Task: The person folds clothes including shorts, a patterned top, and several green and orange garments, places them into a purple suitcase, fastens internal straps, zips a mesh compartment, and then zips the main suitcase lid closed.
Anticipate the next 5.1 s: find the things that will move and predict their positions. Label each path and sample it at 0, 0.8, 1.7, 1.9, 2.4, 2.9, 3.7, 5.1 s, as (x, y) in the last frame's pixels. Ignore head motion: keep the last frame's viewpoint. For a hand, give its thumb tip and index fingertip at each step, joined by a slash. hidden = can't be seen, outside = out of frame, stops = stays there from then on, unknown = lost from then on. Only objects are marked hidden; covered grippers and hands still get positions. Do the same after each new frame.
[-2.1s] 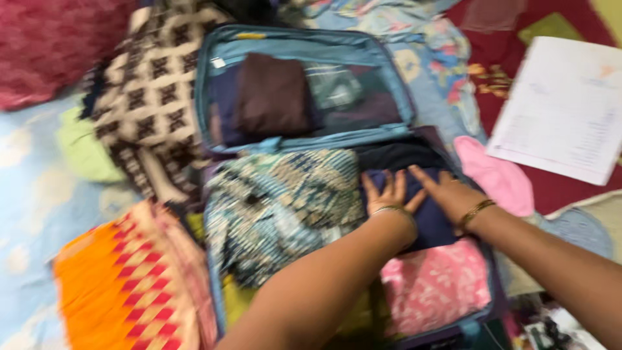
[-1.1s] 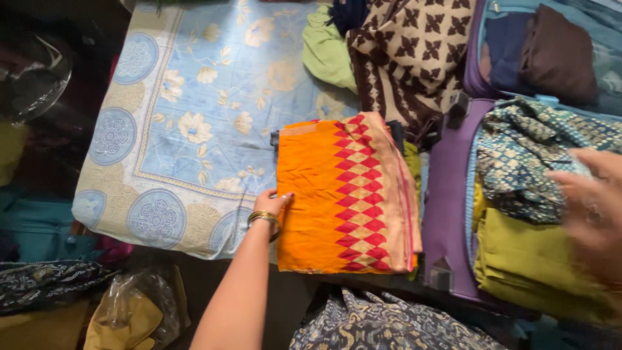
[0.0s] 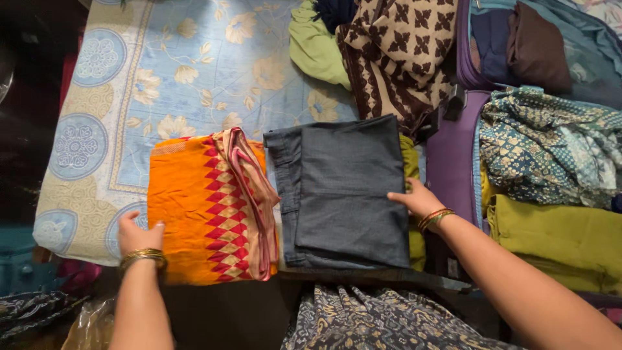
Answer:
orange saree with red diamond border: (212, 209) (241, 174) stops
dark grey folded shorts: (338, 194) (317, 211) outside outside (614, 218) (603, 219) outside (598, 136)
left hand: (166, 221)/(143, 212) (311, 204)/(291, 189) (607, 199)/(561, 129) (610, 210)/(566, 136) outside (606, 160)/(572, 117) outside (562, 136)/(544, 149)
right hand: (391, 195)/(405, 180) (326, 219)/(319, 177) outside outside (616, 159)/outside (594, 156)/(601, 142) outside outside

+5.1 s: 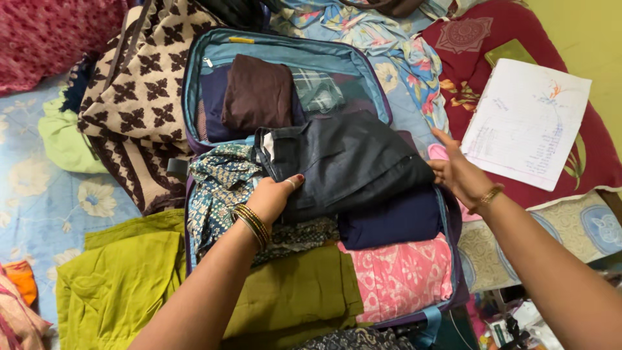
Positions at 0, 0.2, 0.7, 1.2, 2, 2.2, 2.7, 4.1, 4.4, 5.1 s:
dark grey folded shorts: (345, 163) (340, 159) (359, 161) (351, 171) (350, 180) (346, 183) (368, 179) (339, 178) stops
small lime green blouse: (117, 290) (117, 290) (117, 290) (117, 290) (117, 290) (117, 290) (117, 290) (117, 290) (147, 298) (161, 275)
left hand: (300, 179)/(302, 188) (303, 180)/(266, 146) (341, 177)/(351, 154) (338, 188)/(331, 151) (336, 182)/(315, 150) (328, 182)/(306, 174) (323, 178)/(312, 153) outside/(127, 313) outside/(164, 319) (177, 256)/(189, 237)
right hand: (450, 142)/(429, 136) (402, 162)/(406, 137) (413, 176)/(414, 151) (379, 179)/(378, 154) (371, 168)/(370, 155) (370, 177)/(365, 159) (336, 182)/(331, 156) unknown

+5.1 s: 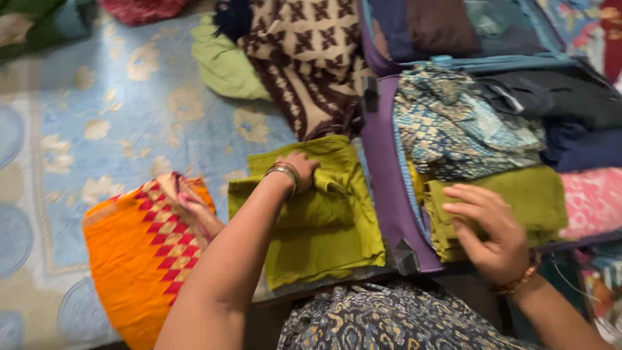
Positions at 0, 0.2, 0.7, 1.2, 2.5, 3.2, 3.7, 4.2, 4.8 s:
small lime green blouse: (292, 199) (294, 202) (317, 176) outside (567, 154) (565, 170) (602, 153) stops
large lime green folded garment: (321, 243) (321, 243) (321, 243) (321, 243) (321, 243) (321, 243) (321, 243) (296, 220) (487, 18)
left hand: (312, 181)/(317, 165) (315, 199)/(301, 168) (313, 155)/(300, 148) outside (547, 198)/(569, 137) (565, 207)/(595, 144) (446, 205)/(455, 172) (261, 223)/(251, 221) (459, 108)/outside
right hand: (456, 223)/(449, 208) (447, 239)/(437, 224) (467, 257)/(469, 221) outside (565, 200)/(579, 119) (565, 205)/(591, 135) unknown

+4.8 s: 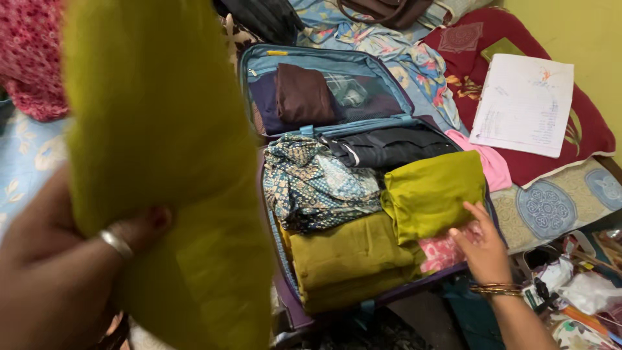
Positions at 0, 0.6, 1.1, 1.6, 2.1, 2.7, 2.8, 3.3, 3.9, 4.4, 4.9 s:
orange saree with red diamond border: (47, 349) (47, 349) (47, 349) (47, 349) (47, 349) (47, 349) (47, 349) outside outside outside (110, 262)
large lime green folded garment: (170, 165) (353, 210) (349, 212) (346, 208) (337, 208) (330, 213) (332, 215) (306, 227) stops
left hand: (155, 222)/(145, 153) (297, 219)/(273, 185) (316, 181)/(289, 156) (298, 162)/(285, 153) (333, 239)/(326, 184) (310, 319)/(347, 231) (312, 316)/(346, 232) outside outside outside outside
right hand: (454, 232)/(468, 204) (457, 209)/(466, 181) (327, 175)/(319, 145) (323, 158)/(323, 143) (342, 228)/(331, 180) (380, 300)/(347, 243) (380, 299)/(347, 242) (307, 275)/(288, 244) (244, 329)/(223, 316) (244, 326)/(226, 314) (283, 240)/(289, 191)

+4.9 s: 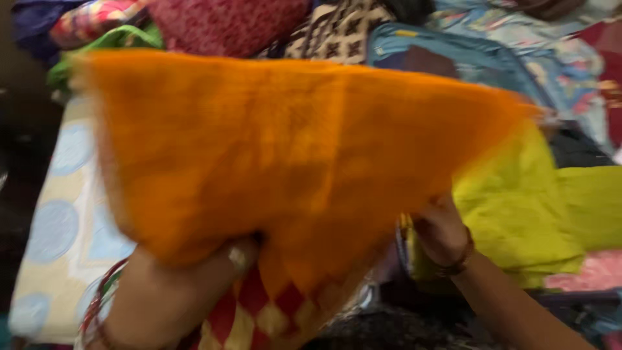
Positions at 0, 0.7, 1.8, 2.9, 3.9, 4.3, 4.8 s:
orange saree with red diamond border: (277, 180) (526, 208) (488, 196) (482, 204) stops
long blue suitcase strap: hidden hidden outside (619, 329) outside outside outside
short blue buckle strap: (528, 123) (528, 123) (528, 123) (528, 123) (548, 113) (550, 118) (577, 119)
left hand: (240, 246)/(248, 221) (460, 191)/(429, 145) (510, 168)/(497, 127) outside (546, 123)/(557, 99) (546, 129)/(550, 118) (572, 115)/(567, 112)
right hand: (414, 201)/(421, 159) outside (534, 153)/(534, 121) (597, 342)/(599, 335) outside outside outside

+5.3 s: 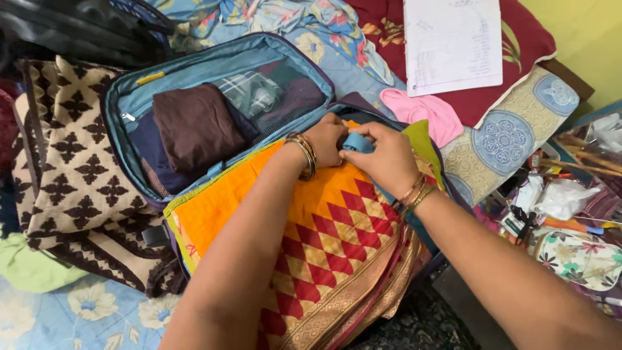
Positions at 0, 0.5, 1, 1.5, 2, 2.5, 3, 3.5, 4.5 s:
long blue suitcase strap: (374, 170) (369, 168) (373, 181) (381, 178) (368, 155) (381, 150) (491, 172) (553, 287) (414, 147)
short blue buckle strap: hidden hidden hidden (341, 135) (316, 103) (307, 90) (304, 100) (311, 97) (331, 99)
left hand: (342, 158)/(348, 138) (342, 149)/(351, 135) (338, 146)/(349, 131) (342, 144)/(353, 131) (317, 103)/(323, 90) (309, 99)/(316, 83) (301, 102)/(305, 83) (308, 95)/(303, 83) (325, 112)/(329, 100)
right hand: (344, 154)/(353, 136) (343, 150)/(353, 136) (346, 148)/(358, 138) (361, 149)/(363, 131) (351, 160)/(365, 125) (391, 155)/(402, 120) (523, 170)/(547, 160) outside (392, 135)/(412, 122)

